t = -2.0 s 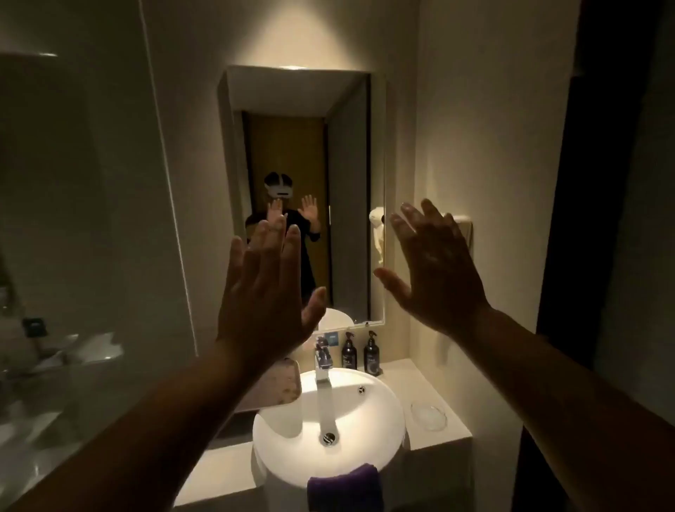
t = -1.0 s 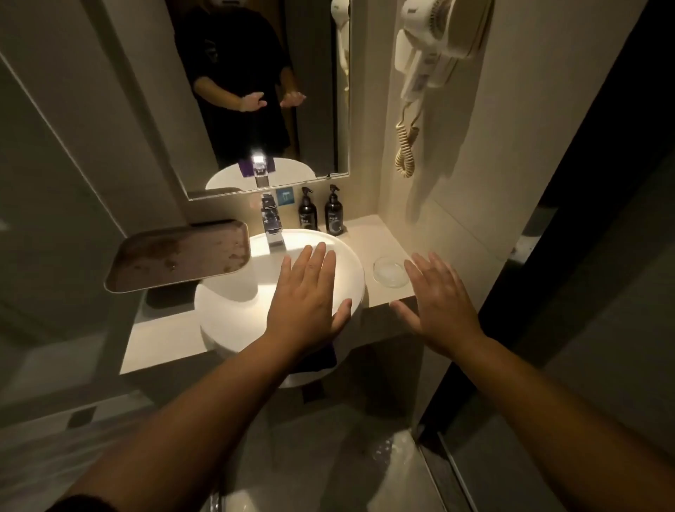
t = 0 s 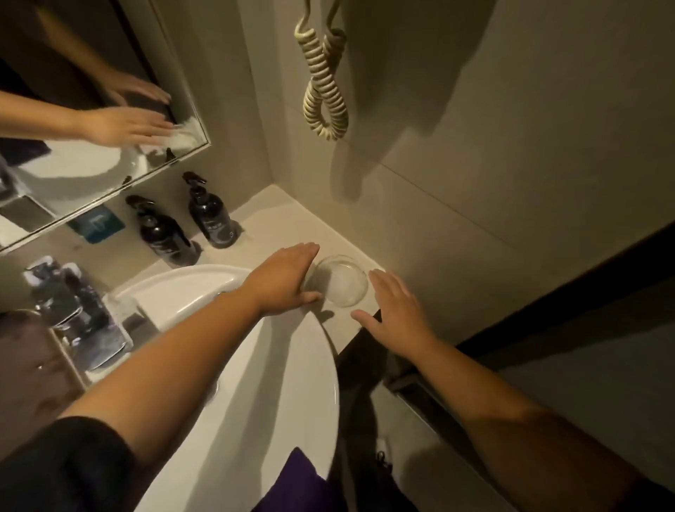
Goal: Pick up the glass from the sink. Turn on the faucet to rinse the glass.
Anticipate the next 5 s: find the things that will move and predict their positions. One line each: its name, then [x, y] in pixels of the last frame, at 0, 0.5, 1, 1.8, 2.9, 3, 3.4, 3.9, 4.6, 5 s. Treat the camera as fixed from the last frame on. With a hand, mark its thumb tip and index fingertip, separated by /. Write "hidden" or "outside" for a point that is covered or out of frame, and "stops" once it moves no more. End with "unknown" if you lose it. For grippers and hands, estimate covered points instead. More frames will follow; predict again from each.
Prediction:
round clear glass dish: [339, 282] [340, 280] [339, 261] [258, 342] [184, 398] [185, 391] [184, 377] [179, 372] [176, 367] [201, 384]
chrome faucet handle: [54, 295] [54, 295] [54, 295] [54, 295] [52, 300] [52, 298] [50, 289] [53, 285] [56, 275] [56, 275]
left hand: [321, 298]/[316, 247] [324, 299]/[333, 259] [324, 282]/[323, 233] [238, 345]/[219, 323] [128, 403]/[155, 381] [131, 397]/[157, 375] [127, 389]/[151, 367] [121, 382]/[147, 362] [148, 367]/[146, 355] [164, 375]/[171, 401]
right hand: [352, 310]/[371, 269] [339, 309]/[358, 268] [343, 286]/[358, 239] [283, 369]/[261, 304] [79, 298]/[48, 292] [78, 295]/[48, 293] [62, 291]/[16, 291] [63, 286]/[6, 286] [158, 318]/[165, 290] [212, 362]/[201, 376]

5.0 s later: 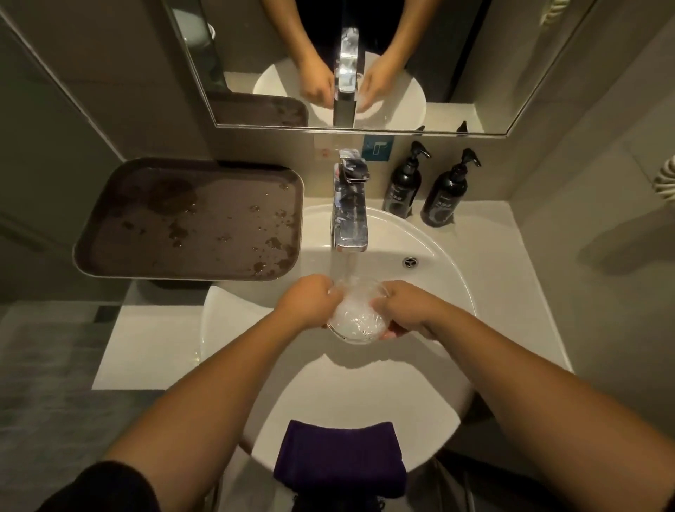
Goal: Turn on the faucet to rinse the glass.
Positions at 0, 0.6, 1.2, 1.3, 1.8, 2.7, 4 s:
round clear glass dish: [359, 312] [357, 327] [350, 311] [351, 302] [352, 316] [356, 301] [343, 294]
left hand: [341, 284]/[331, 305] [334, 300]/[334, 317] [332, 281]/[328, 299] [328, 269]/[325, 287] [342, 288]/[335, 298] [339, 280]/[340, 283] [319, 277]/[334, 296]
right hand: [377, 304]/[364, 307] [371, 306]/[360, 314] [369, 296]/[350, 297] [367, 281]/[352, 284] [360, 293]/[353, 305] [376, 265]/[345, 292] [358, 276]/[358, 283]

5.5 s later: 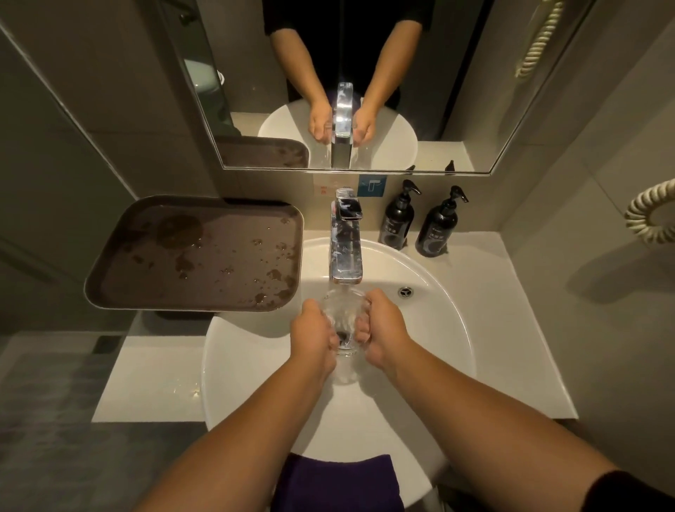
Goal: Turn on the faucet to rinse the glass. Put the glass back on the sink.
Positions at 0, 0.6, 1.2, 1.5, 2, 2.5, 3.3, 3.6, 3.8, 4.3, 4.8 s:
round clear glass dish: [345, 320] [347, 329] [345, 322] [350, 318] [354, 319] [346, 328] [341, 336] [340, 331] [336, 326] [350, 352] [343, 377]
left hand: [321, 314]/[324, 319] [318, 320]/[326, 326] [309, 290]/[333, 303] [334, 290]/[342, 313] [362, 319]/[346, 298] [320, 295]/[341, 309] [309, 301]/[330, 315] [307, 298]/[318, 324] [303, 290]/[313, 317] [320, 323]/[336, 329] [309, 367]/[323, 374]
right hand: [360, 302]/[361, 309] [366, 311]/[369, 317] [339, 346]/[340, 288] [353, 293]/[348, 290] [375, 288]/[353, 294] [357, 296]/[348, 305] [345, 245]/[338, 210] [360, 251]/[364, 218] [380, 299]/[367, 325] [360, 346]/[349, 334] [368, 355]/[351, 354]

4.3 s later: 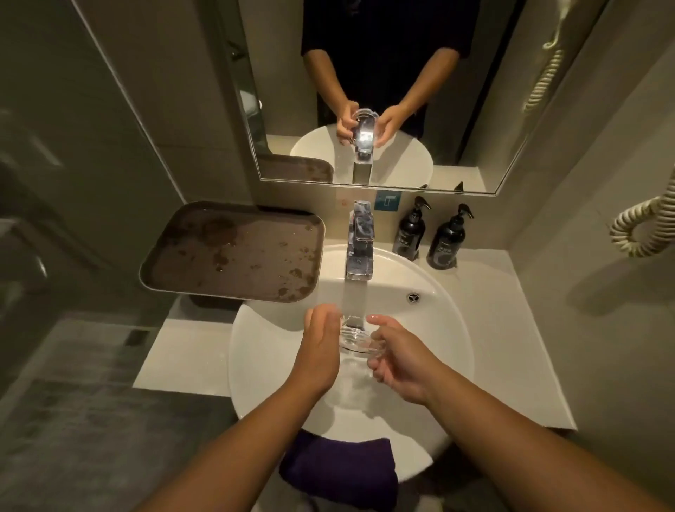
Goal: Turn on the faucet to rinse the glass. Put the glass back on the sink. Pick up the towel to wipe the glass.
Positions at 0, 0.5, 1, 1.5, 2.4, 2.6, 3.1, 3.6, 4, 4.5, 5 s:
round clear glass dish: [358, 339] [350, 360] [235, 363] [173, 345] [178, 357] [177, 357] stops
purple towel: [342, 470] [342, 470] [342, 470] [342, 470] [342, 470] [342, 470] [342, 470] [341, 462] [326, 464] [237, 384] [193, 355]
left hand: [333, 310]/[347, 316] [322, 346]/[333, 357] [197, 351]/[204, 357] [135, 338]/[142, 344] [149, 347]/[143, 352] [158, 351]/[153, 345] [273, 432]/[281, 389] [318, 506]/[320, 462] [288, 478]/[299, 465] [159, 386]/[164, 394] [139, 360]/[144, 365]
right hand: [367, 336]/[358, 325] [374, 341]/[359, 340] [258, 341]/[259, 342] [193, 334]/[197, 326] [205, 355]/[208, 354] [218, 327]/[228, 331] [337, 403]/[347, 399] [343, 511]/[337, 460] [328, 490]/[310, 471] [210, 387]/[196, 372] [187, 373]/[179, 361]

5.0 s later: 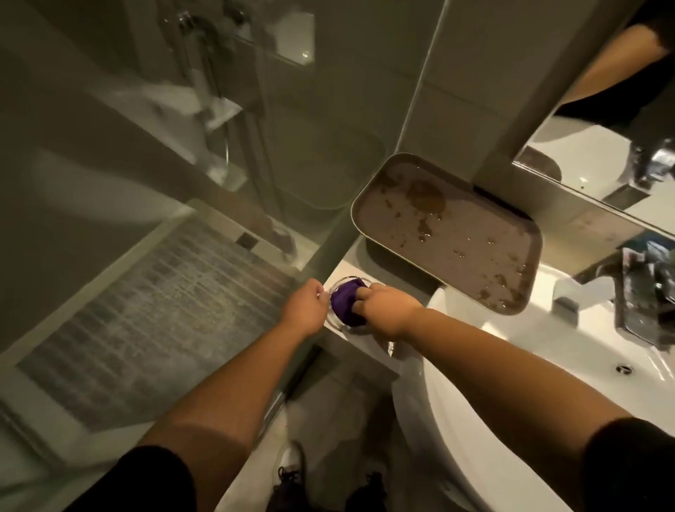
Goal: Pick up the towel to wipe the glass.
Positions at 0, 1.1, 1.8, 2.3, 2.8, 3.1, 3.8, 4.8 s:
round clear glass dish: [349, 303] [357, 313] [360, 314] [368, 310] stops
purple towel: [349, 302] [352, 317] [354, 319] [362, 318] [361, 318] [360, 317] [360, 320] [402, 336]
left hand: [324, 292]/[322, 296] [337, 293]/[330, 294] [341, 293]/[334, 293] [347, 291]/[340, 297] [343, 293]/[335, 302] [349, 286]/[339, 290] [349, 285]/[339, 292] [350, 298]/[338, 294]
right hand: [364, 326]/[353, 309] [354, 318]/[357, 320] [358, 320]/[358, 318] [361, 308]/[365, 311] [363, 317]/[362, 313] [372, 319]/[359, 311] [373, 321]/[357, 313] [406, 311]/[409, 313]

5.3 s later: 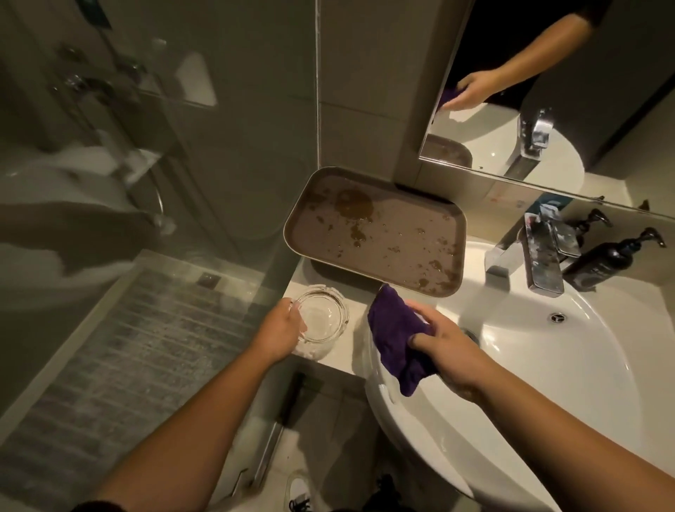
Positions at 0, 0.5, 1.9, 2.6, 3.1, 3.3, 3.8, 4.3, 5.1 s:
round clear glass dish: [321, 314] [357, 325] [428, 316] [423, 268] [419, 280] [416, 271] [438, 290] [417, 278] [424, 269]
purple towel: [399, 338] [386, 296] [446, 278] [464, 258] [447, 257] [461, 264] [464, 256] [459, 273] [462, 265]
left hand: [295, 305]/[301, 314] [327, 284]/[329, 315] [399, 262]/[411, 294] [392, 248]/[402, 270] [389, 235]/[400, 265] [378, 245]/[393, 264] [411, 241]/[418, 270] [383, 250]/[398, 264] [387, 233]/[400, 260]
right hand: [403, 343]/[390, 312] [389, 267]/[366, 260] [450, 255]/[428, 226] [468, 237]/[465, 204] [457, 231]/[445, 197] [473, 246]/[470, 213] [460, 231]/[432, 204] [473, 250]/[464, 219] [474, 239]/[468, 213]

